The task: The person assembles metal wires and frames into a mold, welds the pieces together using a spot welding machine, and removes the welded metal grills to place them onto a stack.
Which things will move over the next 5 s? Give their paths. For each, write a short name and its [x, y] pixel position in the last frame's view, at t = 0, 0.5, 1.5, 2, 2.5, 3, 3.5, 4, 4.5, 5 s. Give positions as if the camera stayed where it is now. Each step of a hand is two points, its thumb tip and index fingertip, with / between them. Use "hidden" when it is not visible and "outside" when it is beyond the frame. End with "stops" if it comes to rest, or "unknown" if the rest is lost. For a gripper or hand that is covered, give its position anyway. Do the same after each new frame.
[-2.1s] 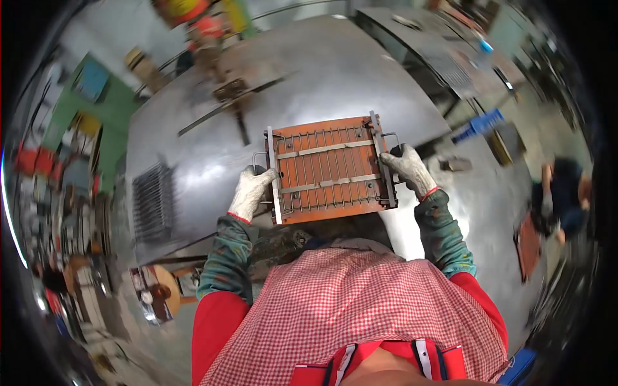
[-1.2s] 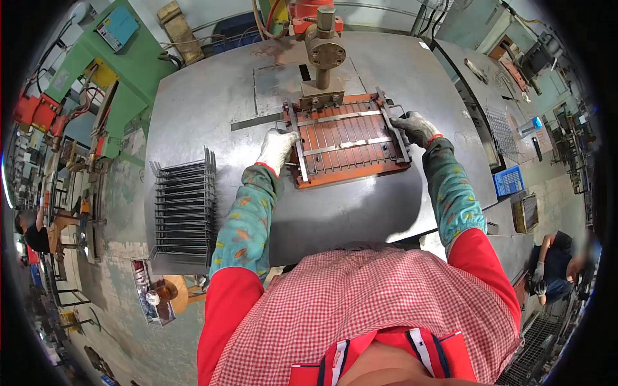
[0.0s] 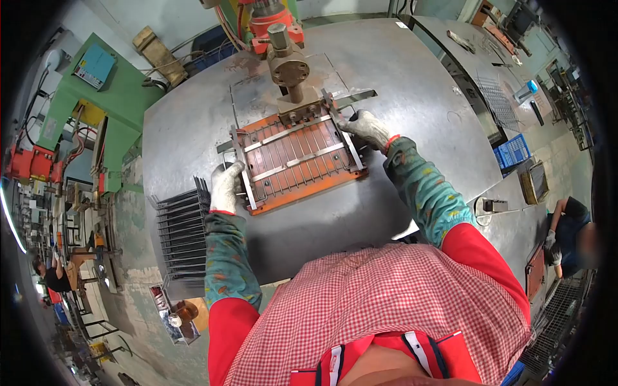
orange welding mold with handles: [297, 158] [279, 138] [324, 140] [329, 143] [332, 143] [296, 158] [327, 185] [334, 184] [336, 185] [334, 180]
metal bar clamp frame: [295, 152] [271, 141] [325, 136] [329, 139] [332, 138] [296, 153] [327, 183] [449, 118] [448, 131] [448, 131]
metal wire grill: [296, 155] [278, 139] [326, 137] [331, 141] [334, 140] [297, 156] [328, 182] [331, 182] [328, 182] [326, 188]
left hand: [239, 163]/[239, 164] [247, 170]/[254, 169] [272, 146]/[248, 144] [276, 147]/[254, 144] [276, 147]/[259, 145] [241, 162]/[234, 163] [265, 189]/[253, 194] [270, 155]/[256, 162] [263, 154]/[255, 161] [292, 189]/[286, 181]
right hand: [338, 124]/[354, 127] [331, 102]/[347, 82] [365, 107]/[379, 109] [370, 108]/[381, 113] [371, 108]/[382, 113] [334, 121]/[352, 119] [378, 155]/[382, 123] [490, 142]/[490, 134] [379, 139]/[384, 124] [381, 133]/[374, 119]

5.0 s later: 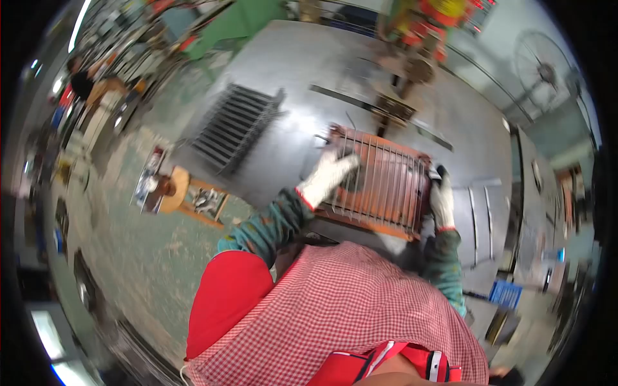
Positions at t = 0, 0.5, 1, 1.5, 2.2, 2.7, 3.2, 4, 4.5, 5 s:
orange welding mold with handles: [377, 183] [372, 183] [376, 181] [376, 184] [418, 319] [401, 283] [398, 294] [414, 286] [406, 297] [411, 291]
metal wire grill: [372, 179] [212, 125] [230, 124] [226, 124] hidden hidden hidden hidden hidden hidden
rectangular wire frame: hidden hidden hidden hidden hidden outside outside [431, 291] [407, 298] [414, 294]
left hand: [356, 152]/[353, 147] [188, 138]/[190, 136] [202, 144]/[193, 154] [301, 155]/[291, 149] [478, 252]/[455, 253] [439, 205]/[423, 202] [432, 228]/[419, 213] [429, 243]/[427, 217] [426, 245]/[424, 218] [431, 221]/[420, 221]
right hand: [437, 180]/[440, 166] [437, 183]/[439, 168] [438, 181]/[440, 166] [437, 182]/[441, 169] [407, 358]/[416, 356] outside outside [407, 369]/[409, 356] outside [370, 365]/[371, 362]

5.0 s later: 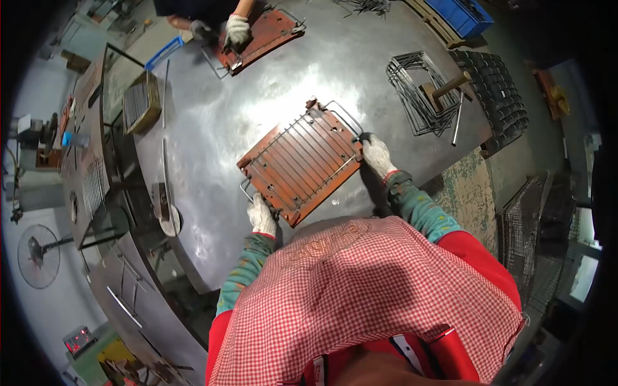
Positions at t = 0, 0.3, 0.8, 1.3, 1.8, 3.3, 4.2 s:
orange welding mold with handles: [301, 162] [313, 99] [331, 68] stops
rectangular wire frame: [301, 161] [314, 97] [331, 67] stops
left hand: [257, 191]/[262, 198] [301, 149]/[300, 154] [334, 186]/[336, 158] [347, 253]/[358, 193] [275, 220]/[270, 222] [271, 224]/[268, 223] [271, 224]/[267, 222]
right hand: [364, 138]/[362, 135] [319, 82]/[319, 76] [326, 129]/[327, 119] [333, 135]/[330, 130] [313, 27]/[309, 9] [273, 149]/[289, 104] [320, 18]/outside

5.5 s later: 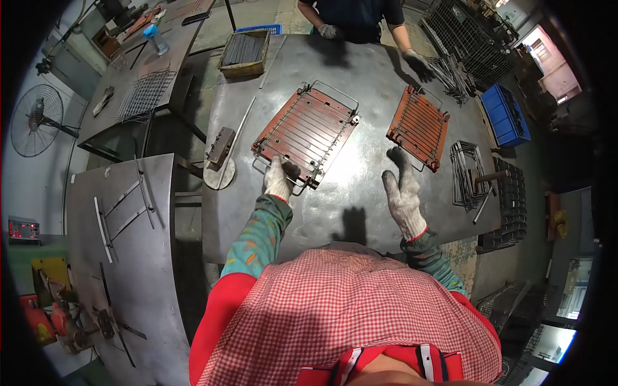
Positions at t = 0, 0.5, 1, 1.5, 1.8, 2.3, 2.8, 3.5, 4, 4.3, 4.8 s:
red-orange welding mold with handles: [307, 135] [314, 169] [309, 178] [296, 188] [294, 187] [291, 187] [258, 210] [152, 317] [143, 309] [137, 310] [137, 295]
metal bar clamp frame: [125, 212] [125, 212] [137, 214] [295, 183] [302, 182] [296, 187] [259, 220] [148, 323] [135, 319] [130, 316] [126, 306]
metal wire grill: [307, 133] [303, 168] [298, 178] [292, 190] [295, 189] [296, 188] [260, 220] [138, 346] [126, 336] [120, 334] [120, 321]
left hand: [276, 156]/[282, 160] [256, 199]/[261, 204] [257, 226]/[259, 226] [249, 220]/[256, 222] [253, 217]/[257, 222] [265, 217]/[257, 225] [224, 267]/[217, 271] [156, 364]/[162, 365] [142, 357]/[147, 359] [138, 355]/[143, 357] [131, 345]/[137, 347]
right hand: [385, 173]/[396, 150] [219, 191]/[214, 164] [160, 202]/[165, 192] [343, 165]/[340, 159] [341, 160]/[340, 153] [329, 161]/[334, 145] [303, 185]/[314, 164] [130, 296]/[128, 273] [119, 293]/[117, 270] [113, 290]/[113, 272] [110, 274]/[113, 261]

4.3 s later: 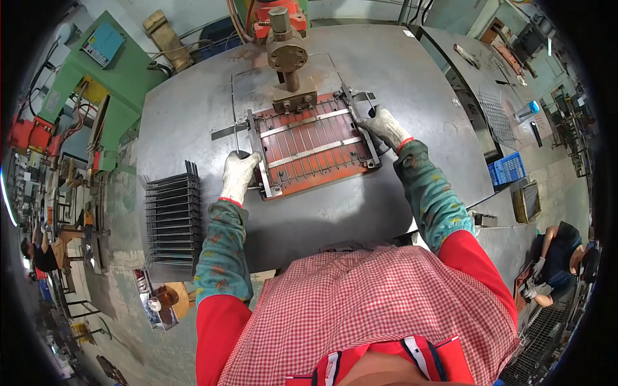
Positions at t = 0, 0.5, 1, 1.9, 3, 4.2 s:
red-orange welding mold with handles: [312, 143] [325, 139] [322, 137] [284, 147] [312, 140] [286, 148]
metal bar clamp frame: [311, 138] [323, 132] [320, 131] [282, 139] [309, 136] [284, 139]
metal wire grill: [312, 141] [325, 136] [324, 133] [285, 145] [314, 139] [288, 145]
left hand: [257, 156]/[249, 160] [272, 145]/[262, 150] [270, 144]/[260, 148] [226, 154]/[224, 159] [261, 147]/[236, 140] [232, 156]/[226, 154]
right hand: [358, 121]/[373, 117] [373, 115]/[384, 117] [373, 114]/[383, 115] [333, 124]/[352, 118] [357, 112]/[377, 104] [328, 114]/[350, 107]

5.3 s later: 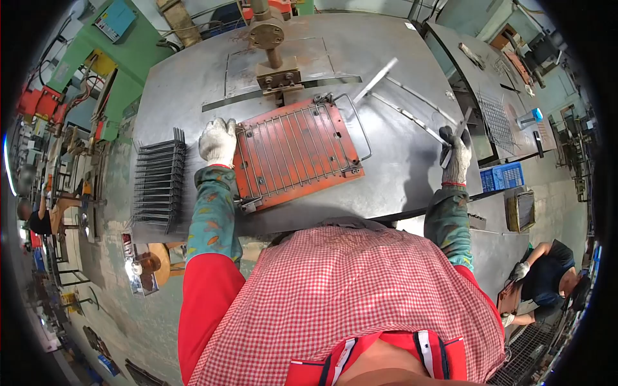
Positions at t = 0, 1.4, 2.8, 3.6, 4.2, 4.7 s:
red-orange welding mold with handles: [295, 153] [291, 156] [291, 154] [303, 184] [454, 351] [435, 332]
metal bar clamp frame: [413, 104] [420, 116] stops
metal wire grill: [292, 152] [286, 156] [154, 187] hidden hidden hidden
left hand: [232, 121]/[222, 127] [222, 122]/[219, 129] [139, 212]/[147, 217] [225, 192]/[232, 191] [480, 330]/[465, 341] [445, 310]/[441, 309]
right hand: [451, 137]/[460, 126] [359, 130]/[357, 114] [356, 129]/[353, 114] [369, 174]/[370, 162] [436, 359]/[435, 358] outside

